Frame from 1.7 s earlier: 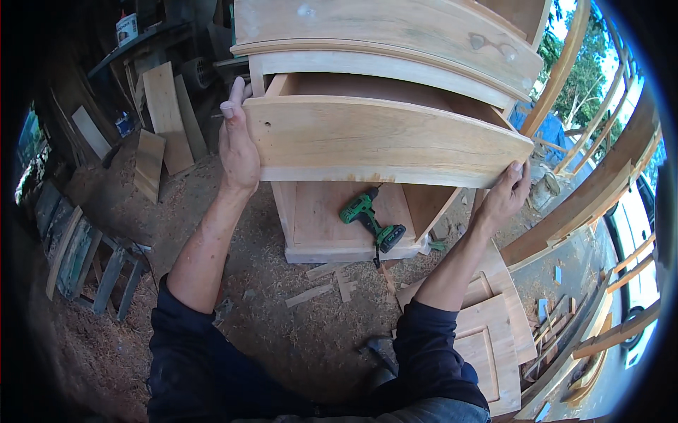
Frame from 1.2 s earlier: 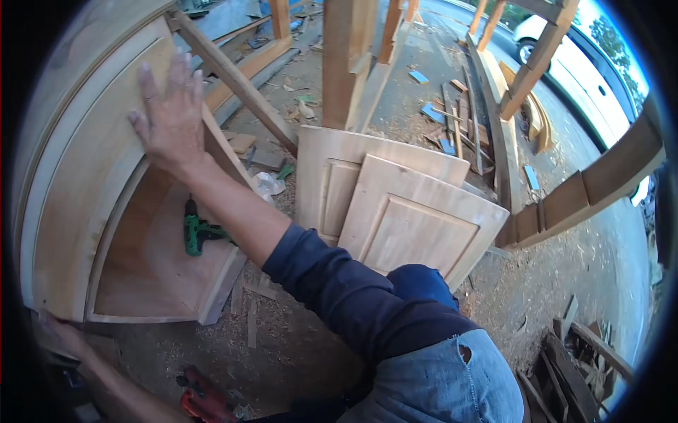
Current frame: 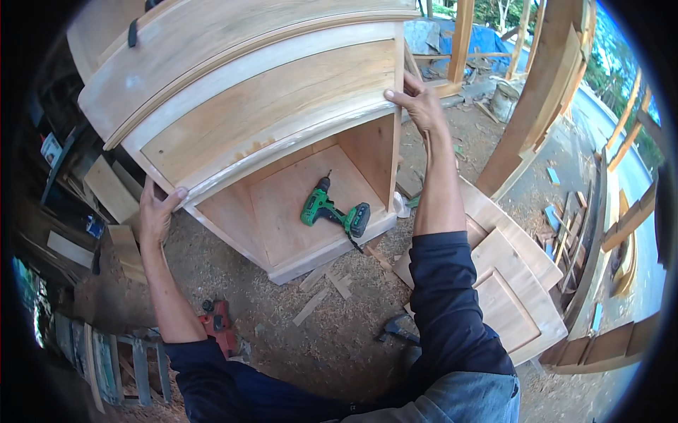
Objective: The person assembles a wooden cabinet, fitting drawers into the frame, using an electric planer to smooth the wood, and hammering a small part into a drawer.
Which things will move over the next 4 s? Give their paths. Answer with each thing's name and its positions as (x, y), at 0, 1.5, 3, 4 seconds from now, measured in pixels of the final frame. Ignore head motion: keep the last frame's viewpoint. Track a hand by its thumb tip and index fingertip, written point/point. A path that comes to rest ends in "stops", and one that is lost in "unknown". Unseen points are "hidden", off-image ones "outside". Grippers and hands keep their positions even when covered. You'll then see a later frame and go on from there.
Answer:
wooden drawer: (270, 106) (296, 114) (298, 93) (272, 103)
left hand: (185, 190)/(164, 163) (217, 295)/(183, 261) (236, 300)/(209, 269) (261, 298)/(234, 265)
right hand: (385, 93)/(390, 69) (362, 142)/(343, 113) (327, 136)/(317, 116) (339, 125)/(316, 99)

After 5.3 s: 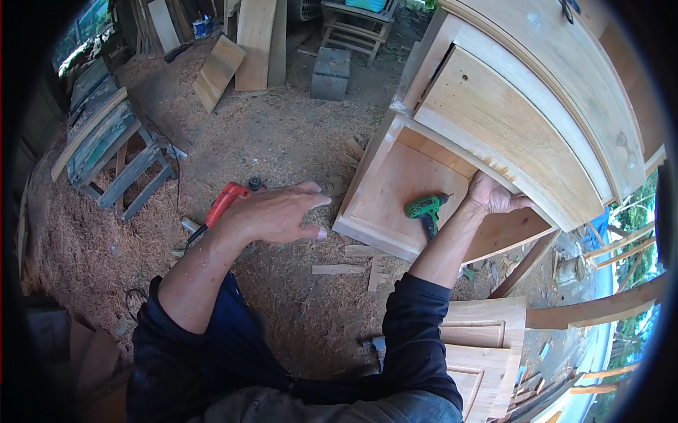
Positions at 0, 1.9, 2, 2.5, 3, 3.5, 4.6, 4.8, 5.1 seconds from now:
left hand: (322, 235)/(323, 198) (459, 40)/(449, 43) (458, 39)/(448, 42) (446, 36)/(442, 28) (452, 34)/(445, 28) (441, 51)/(430, 30) (457, 27)/(455, 36) (464, 33)/(455, 40) (470, 35)/(476, 41)
right hand: (533, 204)/(536, 159) (589, 216)/(592, 212) (588, 216)/(590, 208) (579, 212)/(581, 201) (574, 205)/(574, 199) (578, 225)/(577, 228) (545, 222)/(542, 175) stops

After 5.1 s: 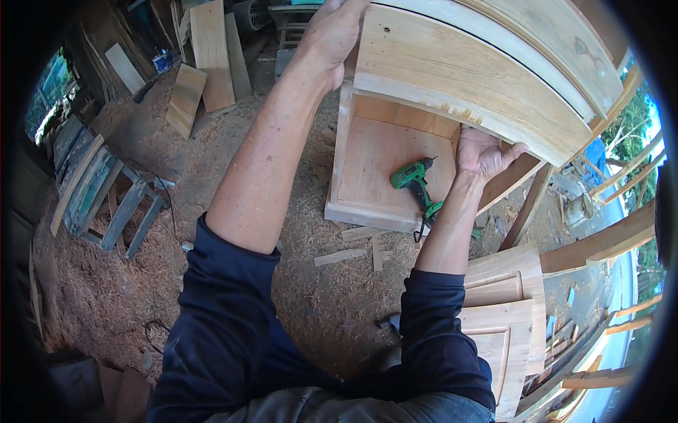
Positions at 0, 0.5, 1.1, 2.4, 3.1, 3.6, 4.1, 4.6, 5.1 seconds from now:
wooden drawer: (471, 72) (486, 71) (480, 59) (466, 76) stops
left hand: outside outside (384, 2)/outside outside stops
right hand: (530, 149)/(515, 108) (525, 148)/(514, 106) (519, 121)/(513, 105) (532, 155)/(527, 118) (531, 149)/(525, 117) unknown

